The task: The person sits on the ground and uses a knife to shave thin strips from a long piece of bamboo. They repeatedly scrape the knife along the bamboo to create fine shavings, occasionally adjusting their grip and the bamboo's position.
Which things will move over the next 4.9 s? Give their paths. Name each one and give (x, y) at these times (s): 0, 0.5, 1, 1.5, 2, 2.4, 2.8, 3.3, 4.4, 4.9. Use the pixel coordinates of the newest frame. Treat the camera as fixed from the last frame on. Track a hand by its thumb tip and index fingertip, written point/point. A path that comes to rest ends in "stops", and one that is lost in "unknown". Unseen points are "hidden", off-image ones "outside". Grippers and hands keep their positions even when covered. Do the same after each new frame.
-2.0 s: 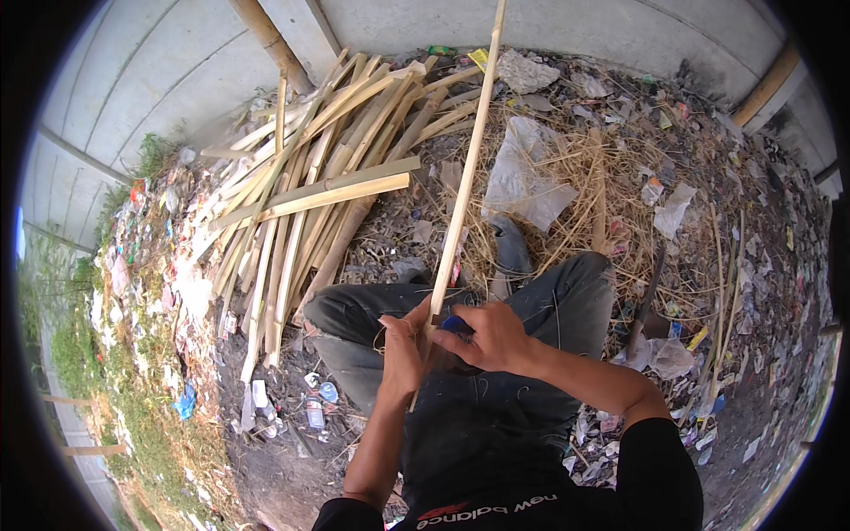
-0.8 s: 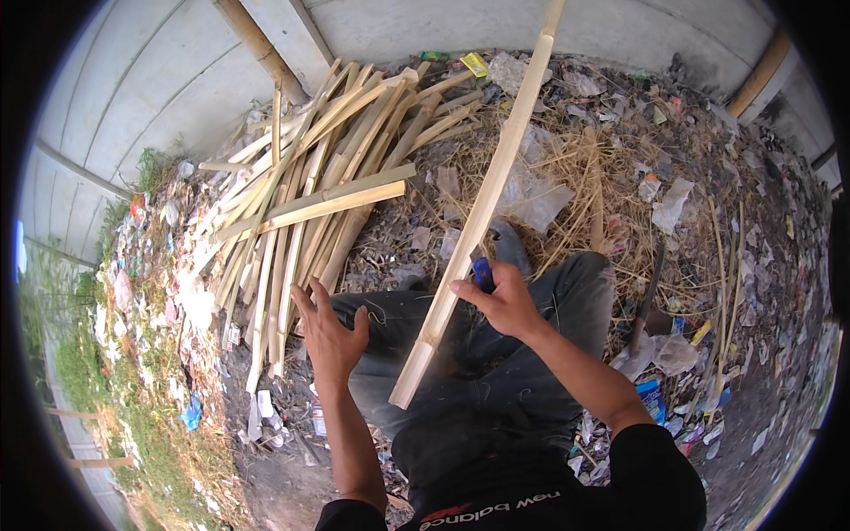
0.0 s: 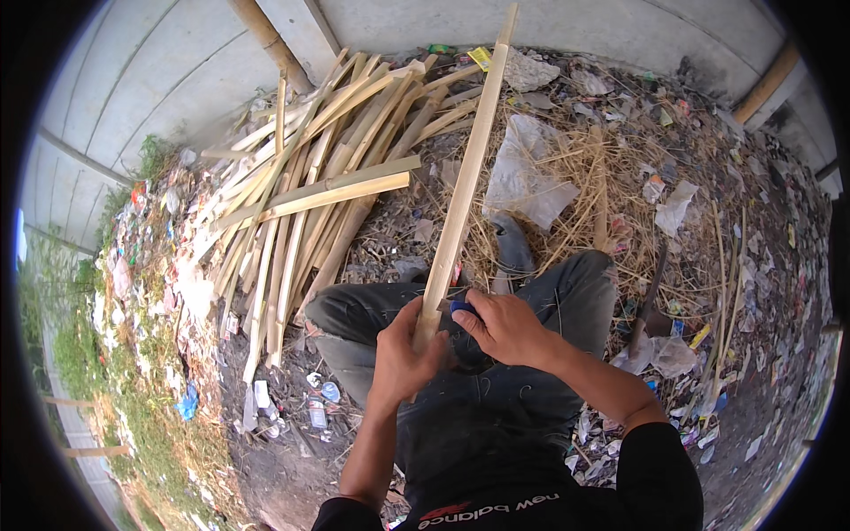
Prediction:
long bamboo slat: (462, 199) (468, 199) (470, 200) (477, 213) (471, 201) (505, 254) (505, 251) (488, 223) (483, 191) (484, 203)
blue-handled knife: (457, 307) (452, 315) (463, 280) (506, 207) (478, 238) (579, 152) (592, 152) (554, 173) (453, 306) (476, 256)
left hand: (439, 329)/(424, 297) (438, 334)/(421, 302) (432, 342)/(413, 310) (429, 362)/(412, 328) (426, 351)/(410, 318) (412, 409)/(404, 379) (396, 411)/(390, 383) (416, 388)/(403, 361) (430, 334)/(409, 312) (425, 349)/(406, 329)
right hand: (455, 316)/(475, 312) (450, 319)/(472, 312) (454, 299)/(477, 294) (497, 222)/(514, 229) (471, 248)/(491, 249) (572, 155)/(582, 170) (583, 152)/(591, 158) (537, 173)/(541, 189) (445, 314)/(468, 312) (471, 262)/(492, 266)

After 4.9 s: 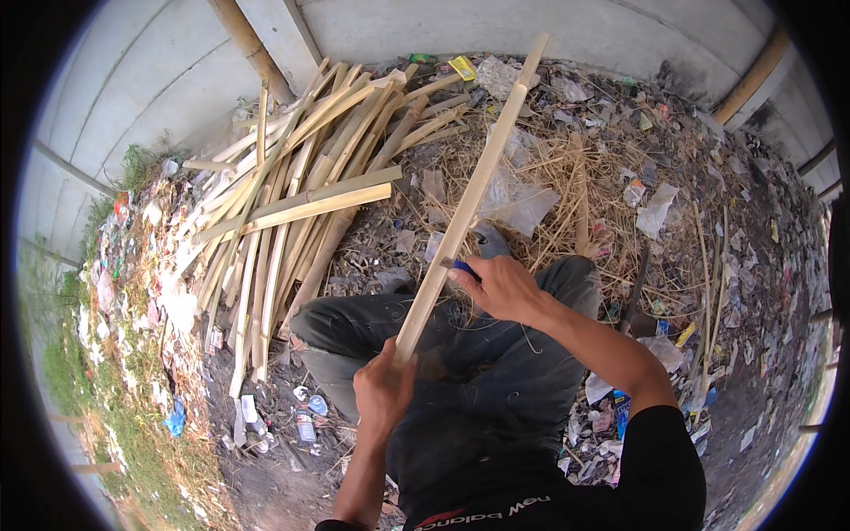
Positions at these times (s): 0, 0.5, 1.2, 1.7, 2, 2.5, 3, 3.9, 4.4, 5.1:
long bamboo slat: (466, 212) (458, 214) (485, 244) (476, 224) (477, 227) (473, 213) (459, 209) (468, 211) stops
blue-handled knife: (460, 265) (465, 242) (562, 172) (448, 312) (482, 255) (445, 325) (453, 278) (447, 297) (485, 214) (569, 154)
left hand: (411, 360)/(391, 340) (406, 364)/(384, 343) (397, 400)/(388, 379) (434, 357)/(438, 343) (431, 366)/(435, 353) (434, 361)/(428, 339) (423, 356)/(405, 330) (416, 369)/(408, 344) (399, 378)/(392, 354) (387, 396)/(399, 380)
right hand: (454, 272)/(476, 275) (459, 249)/(477, 256) (554, 169)/(562, 177) (447, 318)/(462, 314) (468, 273)/(485, 275) (448, 314)/(467, 310) (445, 289)/(468, 285) (453, 281)/(472, 279) (483, 213)/(499, 221) (567, 157)/(564, 171)

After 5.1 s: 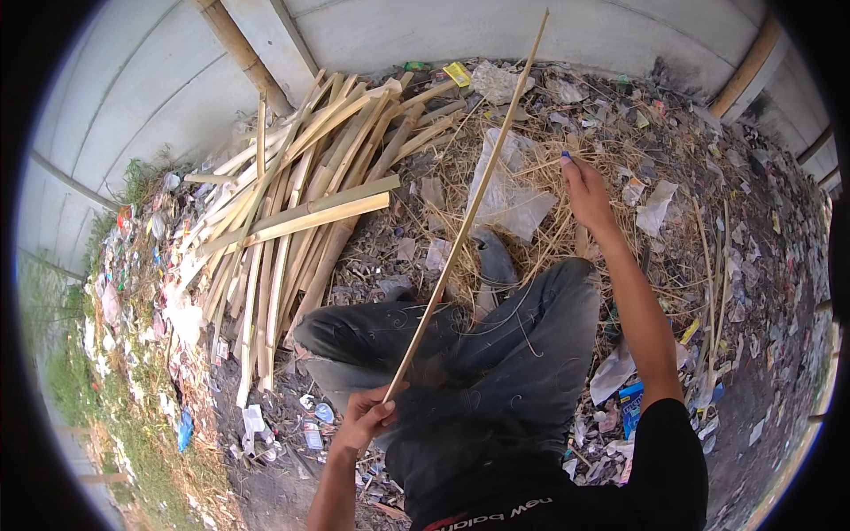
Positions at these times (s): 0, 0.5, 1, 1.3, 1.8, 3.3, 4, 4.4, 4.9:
long bamboo slat: (470, 218) (465, 203) (467, 218) (467, 223) (472, 230) (454, 215) (464, 210) (466, 206) (481, 251)
blue-handled knife: (566, 157) (436, 331) (446, 306) (465, 267) (454, 294) (482, 260) (463, 261) (446, 312) (467, 349)
left hand: (392, 401)/(403, 386) (433, 359)/(441, 344) (433, 361)/(436, 334) (432, 370)/(432, 345) (412, 389)/(415, 366) (417, 361)/(419, 364) (421, 356)/(420, 361) (426, 347)/(426, 353) (445, 367)/(443, 373)
right hand: (563, 160)/(562, 174) (435, 330)/(459, 322) (439, 321)/(469, 316) (454, 285)/(477, 283) (457, 284)/(478, 283) (476, 273)/(479, 266) (448, 276)/(462, 287) (437, 312)/(451, 318) (453, 334)/(479, 361)

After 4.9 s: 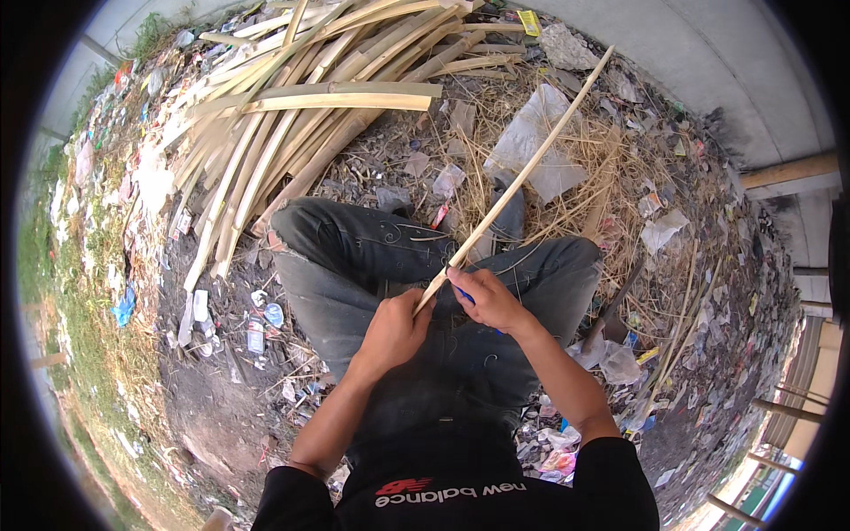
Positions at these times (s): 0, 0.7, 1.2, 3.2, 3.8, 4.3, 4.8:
long bamboo slat: (510, 192) (515, 198) (499, 169) (525, 161) (488, 140) (504, 145) (508, 144)
blue-handled knife: (461, 289) (456, 307) (480, 238) (467, 244) (525, 176) (465, 227) (456, 248)
left hand: (432, 301)/(426, 307) (438, 303)/(434, 303) (433, 292)/(432, 290) (427, 291)/(421, 300) (421, 269)/(422, 255) (430, 274)/(430, 266) (431, 275)/(430, 281)
right hand: (453, 268)/(468, 306) (454, 282)/(469, 320) (481, 239)/(486, 256) (470, 227)/(476, 242) (518, 181)/(514, 209) (460, 217)/(468, 232) (439, 249)/(447, 254)

